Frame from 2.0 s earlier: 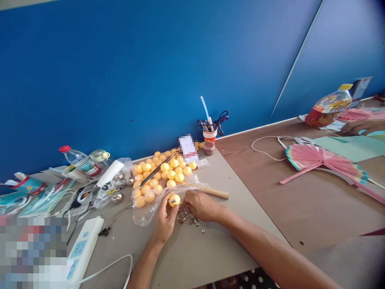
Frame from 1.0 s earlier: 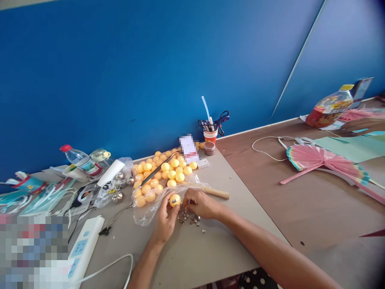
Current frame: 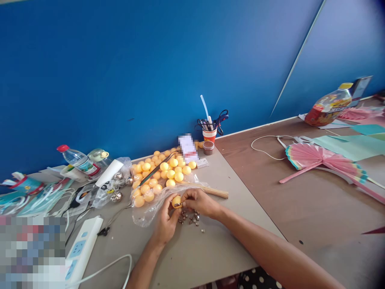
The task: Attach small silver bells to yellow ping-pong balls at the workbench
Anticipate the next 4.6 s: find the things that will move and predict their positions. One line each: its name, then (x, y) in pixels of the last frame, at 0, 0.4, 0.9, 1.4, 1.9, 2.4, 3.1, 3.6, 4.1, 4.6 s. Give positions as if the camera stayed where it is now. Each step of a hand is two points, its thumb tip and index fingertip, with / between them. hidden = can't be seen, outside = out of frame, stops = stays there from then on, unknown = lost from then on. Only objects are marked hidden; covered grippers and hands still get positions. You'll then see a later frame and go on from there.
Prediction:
right hand: (184, 205)/(184, 206) (183, 205)/(184, 206) (183, 205)/(184, 206) (184, 206)/(184, 207) (186, 207)/(184, 207) (185, 206)/(184, 205) (190, 210)/(189, 210) (191, 208)/(190, 211) (192, 208)/(190, 211) (193, 207)/(191, 207)

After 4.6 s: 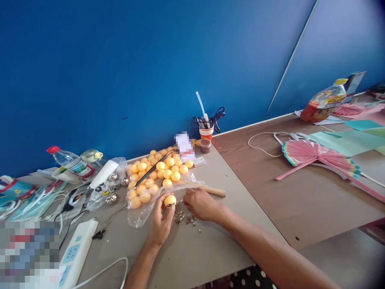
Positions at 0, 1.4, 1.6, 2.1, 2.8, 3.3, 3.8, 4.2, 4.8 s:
right hand: (190, 207)/(188, 207) (182, 200)/(181, 199) (179, 199)/(180, 199) (180, 196)/(182, 197) (179, 200)/(180, 199) (176, 205)/(179, 204) stops

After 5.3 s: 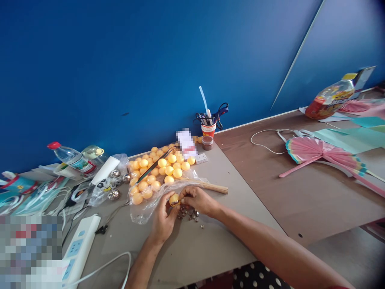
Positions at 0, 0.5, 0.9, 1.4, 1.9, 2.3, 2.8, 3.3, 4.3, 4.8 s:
right hand: (182, 202)/(181, 203) (183, 203)/(181, 203) (183, 201)/(184, 199) (186, 211)/(184, 210) (189, 199)/(184, 200) (183, 191)/(183, 191) (181, 198)/(184, 197) (180, 200)/(182, 200) (182, 199)/(184, 198) (187, 207)/(184, 205)

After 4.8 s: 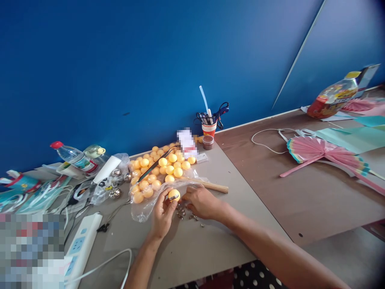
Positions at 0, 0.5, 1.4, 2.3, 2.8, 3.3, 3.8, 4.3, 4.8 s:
right hand: (187, 206)/(184, 204) (194, 200)/(194, 199) (187, 203)/(186, 205) (182, 195)/(183, 192) (181, 201)/(180, 200) (182, 201)/(182, 201) (184, 202)/(183, 200) (190, 198)/(189, 198) (193, 200)/(191, 200)

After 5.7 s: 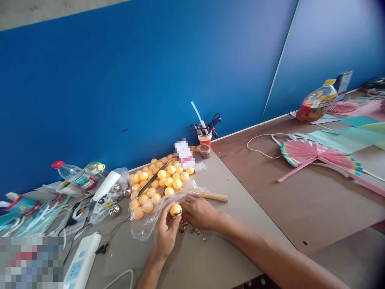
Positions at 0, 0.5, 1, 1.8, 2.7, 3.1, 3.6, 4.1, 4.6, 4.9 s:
right hand: (186, 215)/(184, 213) (189, 209)/(185, 211) (180, 211)/(180, 211) (180, 214)/(182, 213) (183, 208)/(184, 208) (185, 228)/(180, 222) (188, 213)/(185, 217) (180, 210)/(183, 209) stops

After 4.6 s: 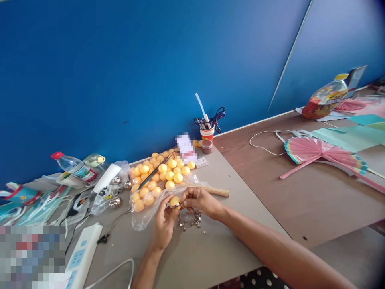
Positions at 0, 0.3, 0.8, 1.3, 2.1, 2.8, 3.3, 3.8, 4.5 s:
right hand: (182, 205)/(183, 203) (182, 206)/(182, 205) (184, 205)/(185, 204) (182, 205)/(184, 205) (183, 207)/(183, 207) (192, 211)/(188, 212) (189, 211)/(186, 212) (190, 215)/(188, 216) (190, 200)/(183, 204)

